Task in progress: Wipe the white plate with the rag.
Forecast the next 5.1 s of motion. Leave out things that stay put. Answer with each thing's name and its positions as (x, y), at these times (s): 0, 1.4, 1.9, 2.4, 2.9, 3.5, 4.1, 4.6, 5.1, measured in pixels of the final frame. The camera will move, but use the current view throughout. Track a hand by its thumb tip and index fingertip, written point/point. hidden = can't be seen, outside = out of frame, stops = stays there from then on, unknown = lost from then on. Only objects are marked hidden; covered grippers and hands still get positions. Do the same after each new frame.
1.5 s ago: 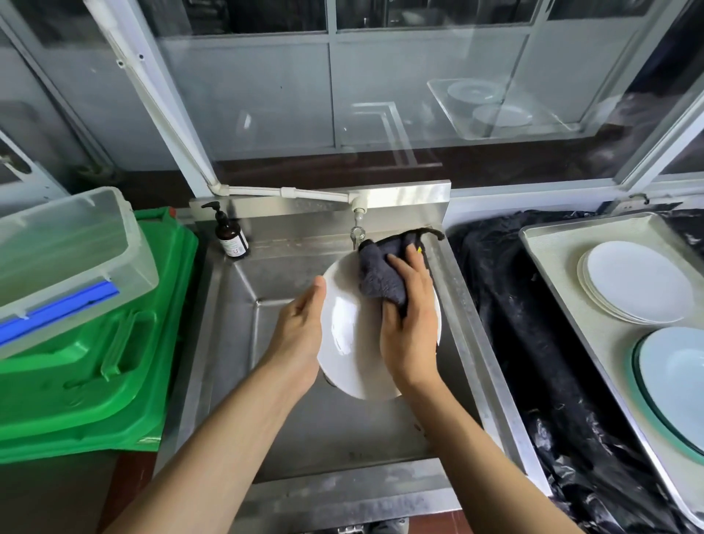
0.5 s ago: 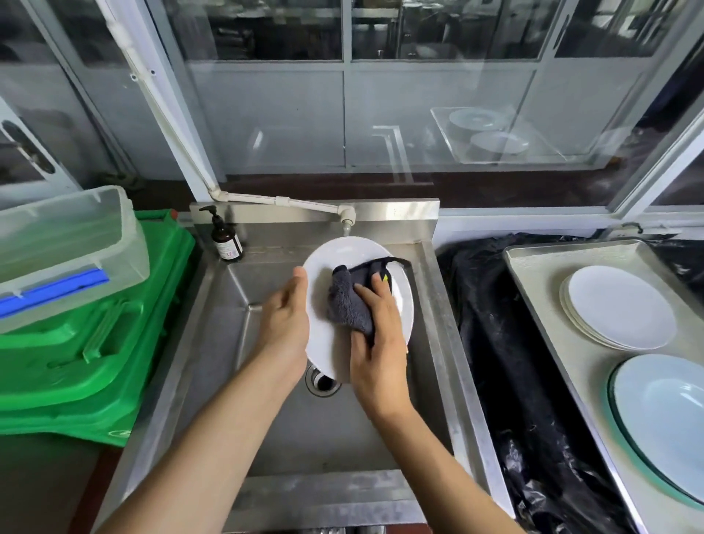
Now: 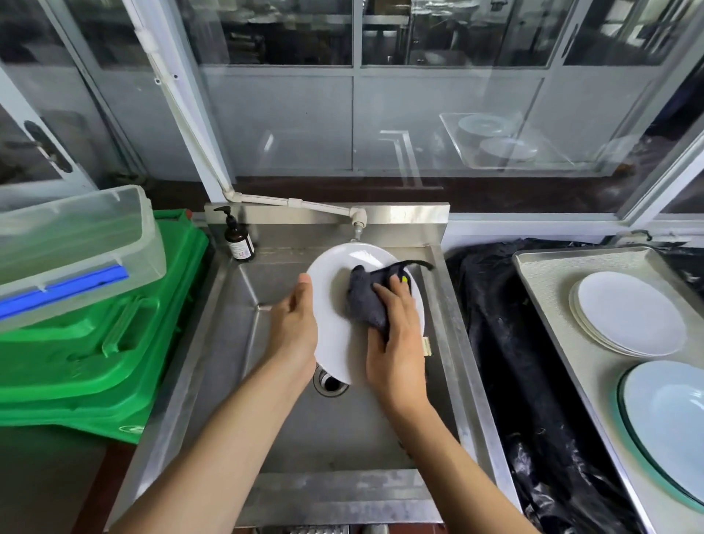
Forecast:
white plate: (361, 314) (361, 301) (349, 311) (350, 296) (351, 303) (344, 297) (342, 294) (358, 299) (363, 295)
dark gray rag: (375, 294) (342, 289) (393, 312) (322, 348) (335, 324) (386, 291) (353, 329) (424, 317) (439, 313)
left hand: (300, 271)/(316, 291) (305, 262)/(325, 277) (296, 264)/(310, 282) (297, 254)/(305, 269) (297, 255)/(302, 267) (285, 248)/(299, 268) (290, 259)/(300, 272) (302, 280)/(310, 293) (306, 258)/(325, 264)
right hand: (369, 321)/(369, 289) (343, 321)/(341, 285) (393, 335)/(394, 304) (331, 362)/(323, 333) (340, 339)/(337, 314) (391, 314)/(387, 288) (353, 349)/(354, 321) (395, 302)/(399, 293) (433, 297)/(429, 297)

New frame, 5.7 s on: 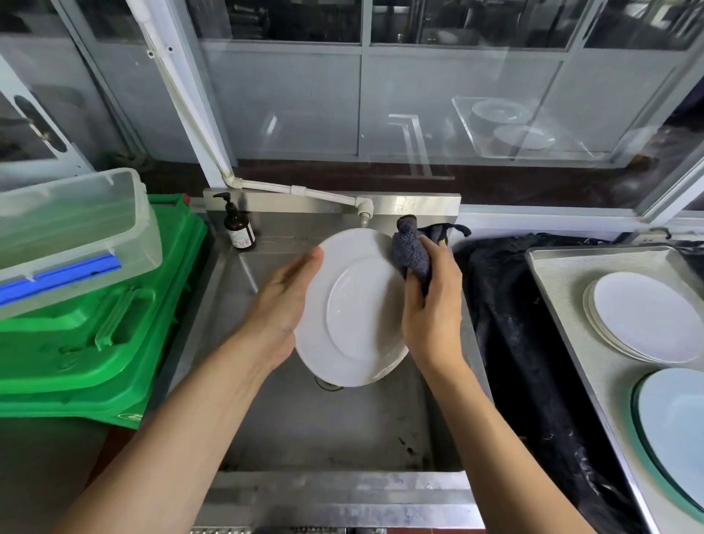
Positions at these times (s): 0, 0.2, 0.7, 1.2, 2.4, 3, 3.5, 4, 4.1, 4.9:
white plate: (357, 307) (350, 326) (361, 298) (347, 287) (354, 283) (336, 291) (357, 315) (341, 282) (343, 280) (352, 306)
dark gray rag: (415, 252) (361, 252) (355, 276) (411, 319) (329, 308) (350, 309) (339, 243) (411, 289) (403, 291) (424, 307)
left hand: (322, 249)/(326, 249) (330, 264)/(338, 265) (324, 258)/(338, 258) (300, 240)/(304, 242) (306, 241)/(319, 242) (289, 247)/(293, 249) (322, 264)/(324, 261) (290, 241)/(300, 243) (294, 243)/(304, 246) (304, 267)/(320, 268)
right hand: (414, 273)/(417, 243) (366, 279)/(366, 246) (347, 300)/(358, 264) (408, 321)/(413, 300) (336, 332)/(329, 291) (353, 333)/(352, 295) (341, 260)/(340, 238) (410, 291)/(406, 279) (389, 304)/(397, 280) (429, 314)/(426, 316)

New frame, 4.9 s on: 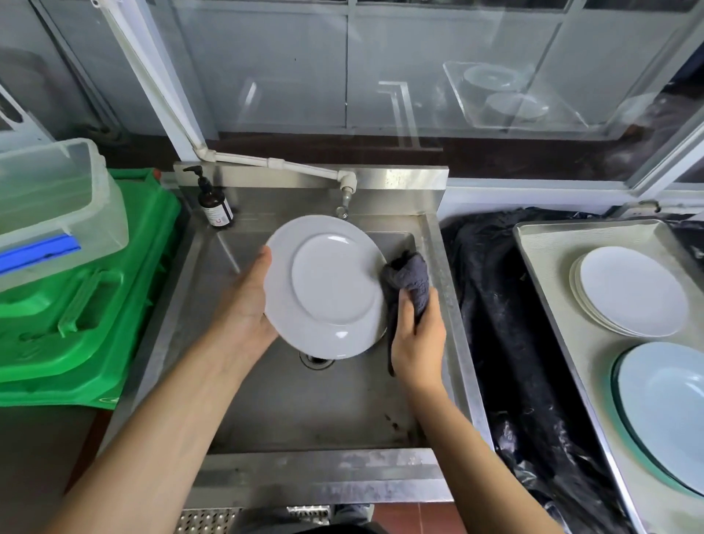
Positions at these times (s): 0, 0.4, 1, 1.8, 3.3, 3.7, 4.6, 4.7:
white plate: (328, 287) (350, 317) (378, 306) (405, 316) (594, 302) (597, 299) (627, 294) (627, 294)
dark gray rag: (406, 286) (460, 345) (447, 355) stops
left hand: (274, 246)/(294, 247) (317, 272)/(323, 273) (380, 304)/(382, 310) (382, 310)/(382, 277) (610, 269)/(624, 263) (630, 278)/(634, 274) (450, 293)/(469, 290) (414, 299)/(432, 294)
right hand: (410, 294)/(407, 296) (453, 361)/(450, 338) (432, 288)/(415, 309) (482, 333)/(468, 332) (700, 300)/(693, 297) (695, 302)/(692, 299) (494, 298)/(485, 288) (458, 303)/(449, 294)

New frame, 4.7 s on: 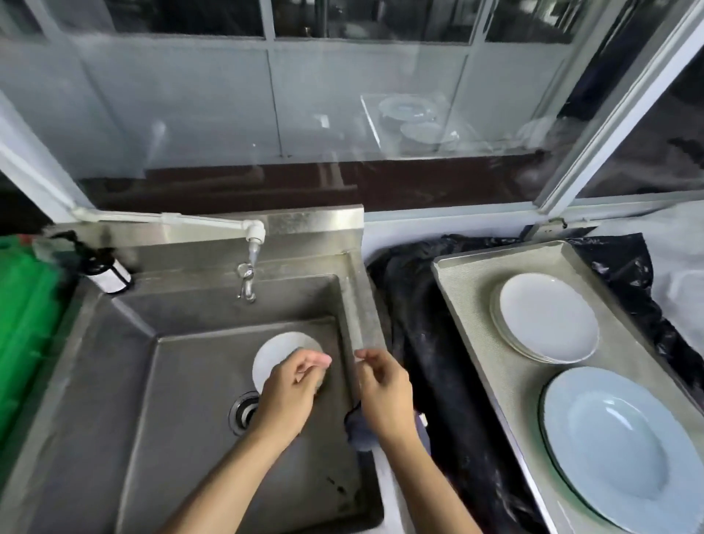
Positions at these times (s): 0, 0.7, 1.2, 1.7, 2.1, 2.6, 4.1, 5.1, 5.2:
white plate: (282, 359) (282, 359) (282, 368) (284, 369) (258, 384) (222, 399) (261, 413) (225, 389) (227, 384)
dark gray rag: (365, 429) (365, 429) (365, 429) (365, 429) (365, 429) (365, 429) (378, 411) (219, 360) (183, 366)
left hand: (315, 370)/(331, 365) (226, 410)/(235, 405) (248, 391)/(250, 372) (252, 385)/(258, 374) (222, 411)/(220, 397) (164, 409)/(182, 405) (188, 394)/(197, 399) (157, 346)/(182, 348) (149, 348)/(176, 343)
right hand: (364, 366)/(355, 357) (289, 410)/(281, 399) (314, 382)/(320, 370) (315, 378)/(320, 368) (293, 386)/(295, 374) (267, 418)/(271, 405) (367, 432)/(385, 393) (178, 385)/(214, 331) (153, 391)/(173, 336)

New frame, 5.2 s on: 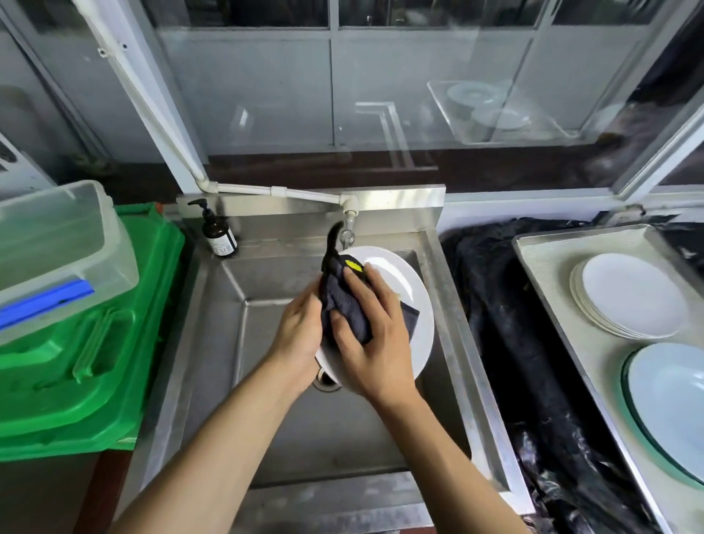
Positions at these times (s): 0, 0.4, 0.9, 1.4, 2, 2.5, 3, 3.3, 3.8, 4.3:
white plate: (375, 317) (367, 316) (361, 306) (357, 295) (352, 298) (371, 299) (362, 301) (356, 292) (349, 292) (342, 290)
dark gray rag: (352, 295) (350, 278) (340, 290) (346, 305) (369, 330) (348, 275) (344, 276) (335, 317) (333, 316) (384, 277)
left hand: (325, 280)/(345, 278) (317, 275)/(336, 271) (316, 264)/(339, 266) (307, 253)/(331, 260) (305, 254)/(319, 259) (323, 253)/(345, 263) (317, 256)/(340, 258) (310, 252)/(330, 260) (302, 250)/(323, 260) (287, 242)/(296, 247)
right hand: (336, 311)/(347, 271) (344, 283)/(353, 248) (340, 304)/(343, 268) (345, 318)/(350, 284) (373, 345)/(375, 312) (350, 293)/(351, 260) (344, 285)/(345, 252) (336, 318)/(335, 284) (332, 326)/(332, 293) (384, 290)/(388, 265)

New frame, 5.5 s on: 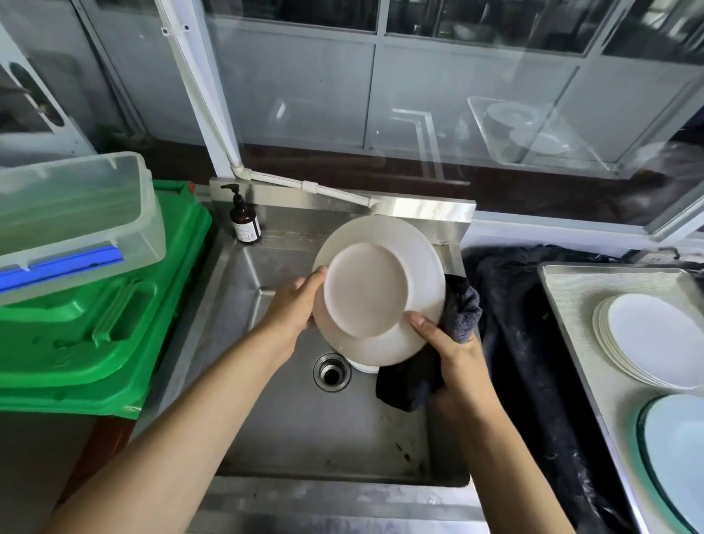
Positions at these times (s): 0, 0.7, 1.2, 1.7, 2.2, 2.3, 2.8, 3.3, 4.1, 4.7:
white plate: (378, 290) (374, 303) (374, 317) (382, 311) (380, 284) (376, 281) (367, 291) (374, 283) (368, 300) (362, 302)
dark gray rag: (438, 341) (462, 323) (416, 250) (382, 255) (359, 303) (363, 321) (448, 279) (348, 314) (392, 245) (400, 261)
left hand: (325, 270)/(328, 279) (328, 252)/(341, 257) (357, 260)/(372, 265) (360, 259)/(378, 266) (345, 237)/(364, 259) (337, 233)/(351, 250) (334, 239)/(348, 246) (332, 236)/(349, 250) (341, 249)/(357, 257) (339, 245)/(344, 256)
right hand: (410, 318)/(419, 295) (485, 300)/(465, 294) (400, 271)/(404, 250) (381, 271)/(385, 244) (351, 334)/(367, 289) (354, 350)/(375, 301) (443, 271)/(435, 263) (346, 333)/(352, 297) (386, 267)/(396, 234) (397, 281)/(405, 252)

